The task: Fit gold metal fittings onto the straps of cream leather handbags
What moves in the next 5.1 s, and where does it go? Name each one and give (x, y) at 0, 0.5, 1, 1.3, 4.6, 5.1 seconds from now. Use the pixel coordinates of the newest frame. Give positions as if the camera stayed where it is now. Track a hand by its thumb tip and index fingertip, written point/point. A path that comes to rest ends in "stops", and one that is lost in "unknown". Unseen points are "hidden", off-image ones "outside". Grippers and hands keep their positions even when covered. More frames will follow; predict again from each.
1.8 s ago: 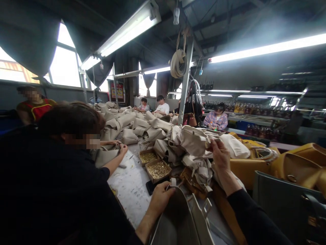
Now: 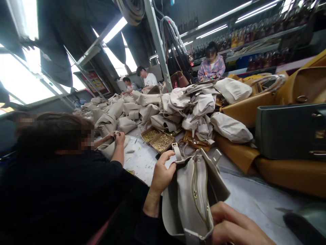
cream leather handbag: (191, 201) (192, 201) (194, 205) (195, 198) (175, 161) (188, 196)
cream zippered inner pouch: hidden (191, 197) (187, 187) (186, 177) hidden (181, 188)
left hand: (174, 163)/(176, 154) (196, 159)/(197, 158) (189, 152)/(191, 153) (185, 148)/(185, 149) (169, 153)/(174, 157) (178, 156)/(178, 156)

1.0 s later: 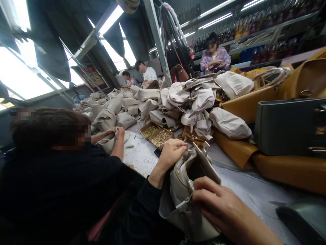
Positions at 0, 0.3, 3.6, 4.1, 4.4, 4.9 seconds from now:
cream leather handbag: (188, 197) (189, 191) (171, 155) (182, 189) (188, 189) (189, 188)
cream zippered inner pouch: (182, 180) (182, 171) hidden (176, 182) (181, 176) (183, 176)
left hand: (186, 147)/(188, 148) (182, 143)/(182, 144) (165, 148)/(170, 151) (175, 151)/(175, 151) (177, 153)/(177, 153) (180, 153)/(177, 154)
right hand: (199, 202)/(194, 206) (197, 188)/(193, 191) (136, 110)/(138, 117) (168, 168)/(174, 172) (181, 157)/(178, 158) (181, 157)/(175, 152)

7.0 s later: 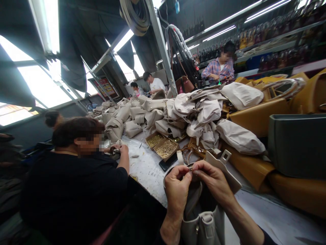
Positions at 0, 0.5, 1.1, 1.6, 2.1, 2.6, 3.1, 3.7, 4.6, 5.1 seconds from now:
cream leather handbag: (201, 212) (201, 212) (203, 213) (203, 214) (199, 211) (199, 212) (203, 221) (191, 225) (194, 222) (189, 224)
cream zippered inner pouch: (194, 197) (194, 197) (196, 196) (195, 198) (191, 192) (191, 192) (194, 209) (185, 206) (182, 209) (179, 209)
left hand: (190, 172)/(190, 171) (189, 173)/(189, 171) (188, 174)/(191, 174) (190, 176)/(193, 177) (181, 175)/(181, 168) (183, 173)/(183, 172) (179, 168)/(178, 167) (171, 178)/(177, 173) (170, 165)/(172, 166) (165, 176)/(171, 174)
right hand: (194, 171)/(193, 171) (194, 171)/(193, 173) (193, 171)/(193, 173) (194, 173)/(192, 175) (197, 174)/(199, 177) (193, 170)/(194, 172) (189, 176)/(192, 179) (183, 178)/(184, 180) (183, 176)/(182, 179) (179, 174)/(179, 175)

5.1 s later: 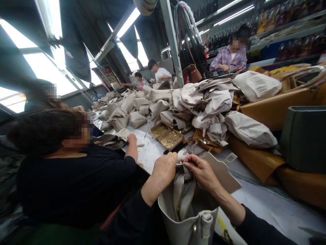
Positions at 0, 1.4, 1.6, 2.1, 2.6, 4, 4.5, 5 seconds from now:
cream leather handbag: (193, 208) (195, 215) (195, 215) (195, 213) (195, 212) (196, 215) (194, 212) (193, 212)
cream zippered inner pouch: (183, 194) (184, 208) (183, 208) (183, 207) (182, 206) (183, 209) (181, 206) (181, 207)
left hand: (170, 164)/(175, 163) (177, 168)/(177, 171) (177, 168)/(177, 171) (177, 168)/(177, 171) (178, 167)/(177, 171) (178, 168)/(178, 169) (177, 166)/(177, 166) (178, 171)/(178, 165)
right hand: (184, 163)/(184, 164) (184, 173)/(180, 175) (183, 173)/(180, 174) (182, 172)/(180, 174) (180, 172)/(180, 173) (181, 170)/(185, 168) (179, 170)/(183, 168) (179, 169)/(179, 168)

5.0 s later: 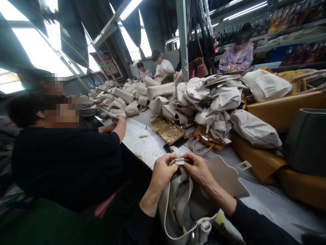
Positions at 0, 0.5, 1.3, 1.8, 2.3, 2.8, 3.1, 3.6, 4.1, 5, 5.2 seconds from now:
cream leather handbag: (193, 204) (191, 202) (193, 200) (193, 196) (193, 196) (192, 195) (193, 195) (191, 197) (189, 200) (188, 203) (187, 205)
cream zippered inner pouch: (181, 199) (180, 198) (182, 198) (181, 196) (182, 195) (179, 195) (182, 194) (178, 194) (177, 193) (179, 199) (176, 201)
left hand: (180, 164)/(180, 158) (177, 165)/(180, 160) (176, 164)/(180, 160) (176, 162)/(180, 158) (176, 163)/(178, 160) (176, 163)/(178, 159) (178, 164)/(180, 160) (174, 163)/(178, 156) (175, 162)/(174, 161) (170, 168)/(172, 165) (172, 170)/(173, 166)
right hand: (181, 162)/(180, 162) (183, 164)/(179, 162) (185, 165)/(181, 163) (184, 163)/(178, 160) (180, 163)/(178, 162) (179, 163)/(179, 162) (182, 164)/(180, 163) (181, 163)/(178, 160) (174, 161)/(175, 160) (172, 167)/(175, 165) (172, 168)/(170, 162)

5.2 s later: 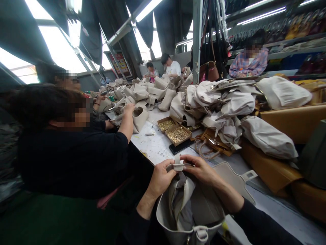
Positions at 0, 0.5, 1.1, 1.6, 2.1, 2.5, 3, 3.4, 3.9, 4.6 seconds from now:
cream leather handbag: (193, 206) (192, 212) (190, 206) (187, 208) (188, 212) (188, 210) (189, 210) (184, 192) (177, 186) (171, 186)
cream zippered inner pouch: (181, 201) (183, 207) hidden hidden hidden hidden hidden hidden hidden hidden
left hand: (179, 170)/(180, 167) (176, 174)/(179, 172) (180, 183)/(186, 180) (181, 187)/(186, 183) (183, 188)/(190, 185) (185, 189)/(189, 184) (186, 189)/(189, 184) (186, 184)/(189, 181) (182, 189)/(187, 185) (175, 199)/(177, 193)
right hand: (180, 168)/(177, 162) (185, 173)/(178, 178) (196, 188)/(189, 185) (193, 189)/(187, 184) (194, 191)/(189, 185) (194, 190)/(190, 184) (192, 191)/(190, 185) (199, 185)/(190, 181) (178, 138)/(178, 139) (173, 140)/(175, 139)

